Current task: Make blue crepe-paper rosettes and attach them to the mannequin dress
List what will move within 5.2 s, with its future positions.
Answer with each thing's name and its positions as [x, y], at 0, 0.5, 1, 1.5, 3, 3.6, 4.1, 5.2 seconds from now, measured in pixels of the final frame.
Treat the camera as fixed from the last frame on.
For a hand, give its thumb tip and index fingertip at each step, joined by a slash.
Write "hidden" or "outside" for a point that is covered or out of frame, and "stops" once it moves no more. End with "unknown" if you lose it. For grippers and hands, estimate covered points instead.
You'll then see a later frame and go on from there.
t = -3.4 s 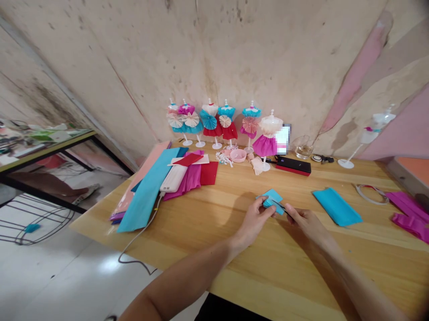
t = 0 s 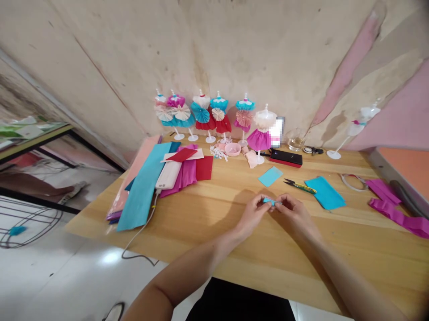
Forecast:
left hand: [273, 203]/[273, 203] [274, 204]/[273, 203] [274, 203]/[272, 202] [277, 204]/[277, 204] [279, 208]/[273, 194] [256, 186]/[257, 188] [277, 205]/[279, 205] [274, 202]/[274, 204]
right hand: [277, 203]/[278, 205] [281, 206]/[280, 205] [281, 208]/[280, 205] [282, 208]/[282, 199] [284, 206]/[284, 208] [284, 206]/[286, 208] [280, 209]/[283, 210] [278, 211]/[278, 211]

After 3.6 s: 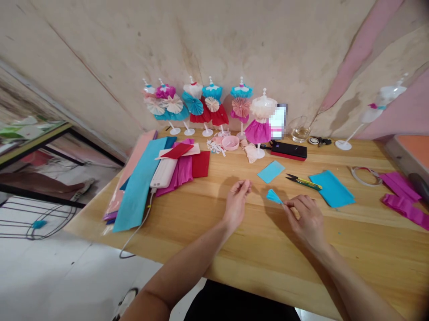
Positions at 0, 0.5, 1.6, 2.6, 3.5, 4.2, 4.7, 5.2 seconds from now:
pleated blue crepe-paper piece (rosette): [274, 197] [273, 197] [273, 198] [282, 213] [286, 202] [280, 196] [279, 202] [282, 205]
left hand: [253, 186]/[255, 187] [276, 206]/[279, 206] [273, 204]/[273, 204] [278, 213]/[278, 214] [274, 210]/[275, 207] [267, 203]/[270, 201] stops
right hand: [285, 207]/[286, 209] [280, 210]/[283, 211] [277, 213]/[278, 213] [286, 215]/[280, 200] [288, 205]/[286, 193] [289, 202]/[290, 197] [275, 216]/[274, 210] unknown

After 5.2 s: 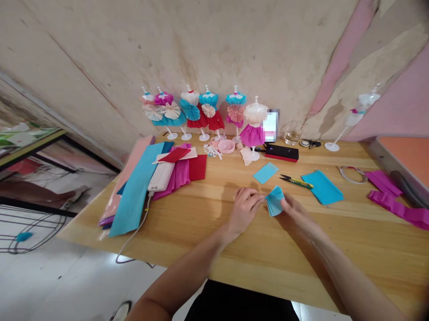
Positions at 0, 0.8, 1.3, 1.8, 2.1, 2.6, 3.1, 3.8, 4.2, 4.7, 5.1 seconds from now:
pleated blue crepe-paper piece (rosette): [275, 202] [284, 228] [275, 205] [275, 202] [273, 205] [274, 207] [277, 204] [280, 213] [282, 212] [274, 197] [274, 202]
left hand: [263, 202]/[266, 199] [273, 218]/[276, 220] [265, 205]/[267, 203] [267, 207]/[268, 205] [267, 207]/[268, 205] [267, 207]/[269, 205] [265, 205]/[268, 203] [269, 207]/[270, 204] [270, 209]/[270, 206] [260, 200]/[261, 197] [263, 203]/[264, 199]

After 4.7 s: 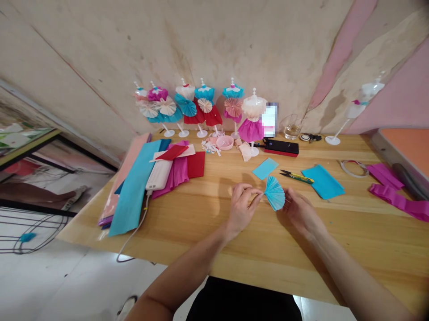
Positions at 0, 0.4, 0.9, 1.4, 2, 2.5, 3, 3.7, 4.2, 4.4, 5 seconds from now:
pleated blue crepe-paper piece (rosette): [274, 193] [274, 199] [277, 204] [279, 205] [284, 213] [274, 201] [273, 195] [277, 198] [280, 201] [280, 202] [269, 194]
left hand: [260, 196]/[261, 194] [263, 199]/[264, 196] [268, 203]/[268, 201] [268, 203]/[269, 201] [276, 210]/[276, 210] [267, 202]/[268, 200] [266, 200]/[261, 195] [268, 206]/[270, 206] [270, 210]/[276, 209] [269, 206]/[274, 207] [263, 200]/[258, 196]
right hand: [291, 188]/[282, 192] [273, 207]/[272, 203] [272, 207]/[270, 203] [276, 200]/[274, 193] [280, 199]/[278, 198] [274, 232]/[268, 205] [277, 207]/[273, 203] [277, 201]/[278, 195] [278, 198]/[280, 202] [282, 198]/[281, 198] [275, 216]/[281, 195]

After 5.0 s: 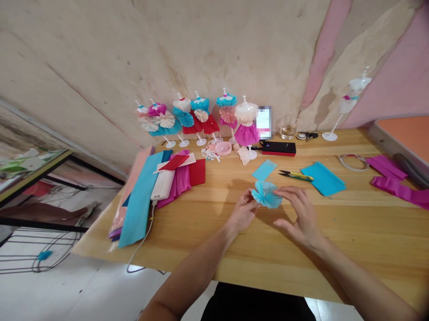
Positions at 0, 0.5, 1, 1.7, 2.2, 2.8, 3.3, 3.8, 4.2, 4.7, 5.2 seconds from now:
pleated blue crepe-paper piece (rosette): [267, 194] [270, 205] [271, 204] [272, 207] [269, 197] [274, 195] [278, 198] [274, 198] [269, 199] [271, 204] [265, 200]
left hand: [261, 201]/[257, 198] [264, 205]/[258, 204] [267, 207]/[261, 201] [267, 207]/[264, 204] [263, 200]/[263, 199] [266, 202]/[267, 200] [270, 205]/[271, 204] [267, 202]/[265, 200] [263, 203]/[260, 197] [265, 203]/[262, 199] [264, 203]/[266, 200]
right hand: [273, 215]/[277, 194] [273, 214]/[274, 210] [278, 210]/[277, 210] [277, 210]/[276, 208] [272, 209]/[276, 197] [275, 205]/[273, 200] [277, 201]/[278, 200] [273, 207]/[279, 193] [264, 222]/[267, 200] [284, 201]/[281, 190] [272, 206]/[271, 202]

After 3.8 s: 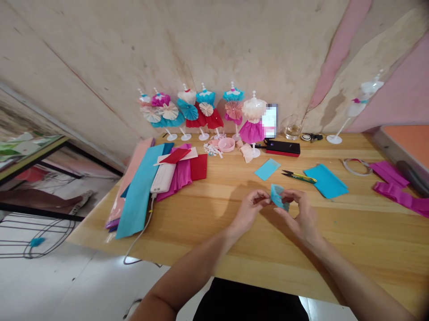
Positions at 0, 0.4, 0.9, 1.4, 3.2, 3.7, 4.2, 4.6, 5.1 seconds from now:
pleated blue crepe-paper piece (rosette): [278, 198] [273, 199] [275, 204] [269, 199] [275, 204] [270, 203] [272, 206] stops
right hand: [277, 207]/[284, 194] [268, 222]/[272, 200] [290, 202]/[287, 190] [277, 206]/[275, 202] [278, 203]/[280, 202] [274, 202]/[275, 202] [278, 199]/[280, 201] [278, 199]/[281, 194] [281, 198]/[281, 196]

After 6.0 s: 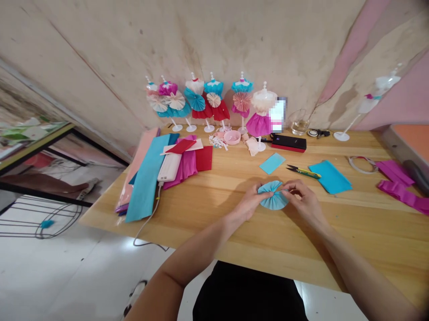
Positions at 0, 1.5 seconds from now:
pleated blue crepe-paper piece (rosette): [273, 195] [257, 178]
left hand: [275, 193]/[274, 186] [257, 177]/[256, 171]

